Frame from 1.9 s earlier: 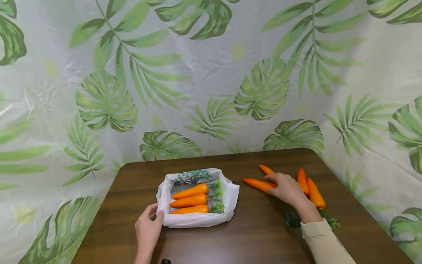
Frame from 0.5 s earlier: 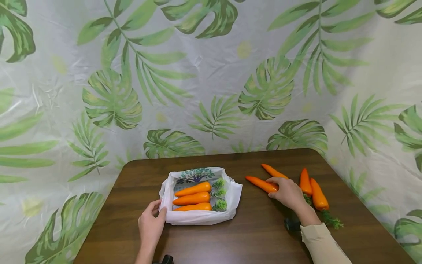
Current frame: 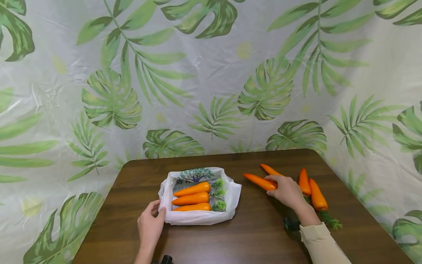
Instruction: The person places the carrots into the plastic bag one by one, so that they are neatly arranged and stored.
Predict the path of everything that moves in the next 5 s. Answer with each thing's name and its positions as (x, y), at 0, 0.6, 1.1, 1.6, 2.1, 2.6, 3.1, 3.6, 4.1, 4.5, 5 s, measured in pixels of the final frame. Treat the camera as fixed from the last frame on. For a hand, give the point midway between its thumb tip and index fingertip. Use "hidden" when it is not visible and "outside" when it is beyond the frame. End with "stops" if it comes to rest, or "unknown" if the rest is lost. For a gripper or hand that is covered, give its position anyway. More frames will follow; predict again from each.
orange toy carrot: (261, 182) (257, 176) (251, 173) (241, 171) (229, 171) (214, 171) (200, 175) (192, 180) stops
right hand: (268, 184) (264, 180) (258, 176) (250, 174) (237, 173) (223, 172) (210, 176) (201, 178) stops

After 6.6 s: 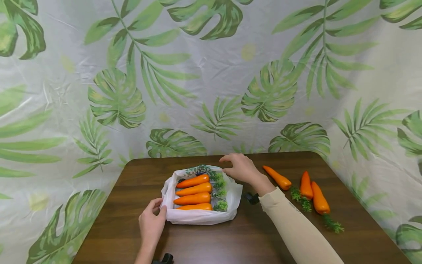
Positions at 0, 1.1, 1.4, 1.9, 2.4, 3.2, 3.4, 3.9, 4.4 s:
orange toy carrot: (278, 177) (278, 177) (278, 177) (274, 175) (273, 174) (272, 174) (272, 173) (267, 168) (260, 168)
right hand: (223, 166) (266, 168) (275, 171) (279, 176) (278, 177) (278, 178) (277, 177) (273, 172) (266, 173)

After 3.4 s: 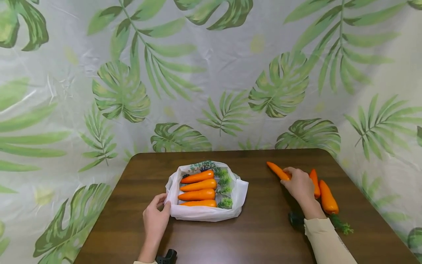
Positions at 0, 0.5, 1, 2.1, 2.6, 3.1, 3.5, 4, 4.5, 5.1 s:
orange toy carrot: (280, 172) (275, 167) (267, 167) (235, 173) (213, 181) (200, 192) (195, 195) (191, 198) (196, 196) (196, 196)
right hand: (284, 175) (279, 170) (273, 171) (242, 177) (221, 184) (211, 192) (206, 195) (200, 196) (206, 186) (227, 172)

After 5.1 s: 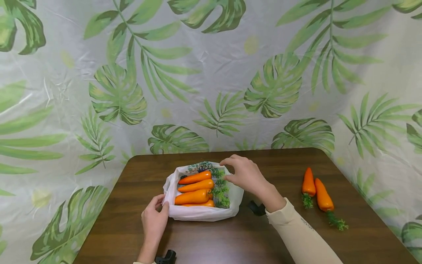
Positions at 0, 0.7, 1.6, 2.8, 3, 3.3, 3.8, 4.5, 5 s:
red-orange toy carrot: (309, 182) (309, 182) (305, 178) (298, 177) (295, 177) (293, 176) (293, 174) (284, 170) (273, 167)
right hand: (224, 172) (263, 168) (295, 178) (300, 181) (298, 182) (297, 181) (296, 179) (289, 175) (279, 171)

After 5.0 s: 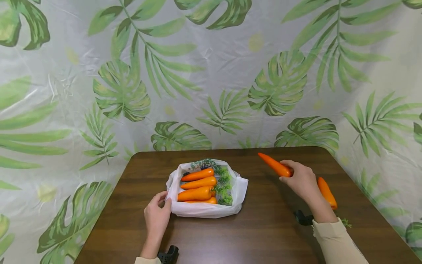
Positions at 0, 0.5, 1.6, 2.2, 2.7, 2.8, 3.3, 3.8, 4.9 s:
red-orange toy carrot: (276, 166) (262, 161) (220, 170) (206, 173) (195, 179) (195, 179) (193, 183) stops
right hand: (282, 170) (268, 165) (230, 173) (215, 175) (204, 176) (203, 177) (199, 180) (200, 176) (228, 160)

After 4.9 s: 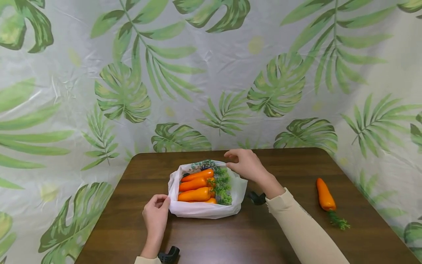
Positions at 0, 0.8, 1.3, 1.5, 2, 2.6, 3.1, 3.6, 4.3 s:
right hand: (227, 160) (257, 166) (274, 172) (283, 176) (302, 185) (322, 192) (325, 192) (325, 194) (322, 194)

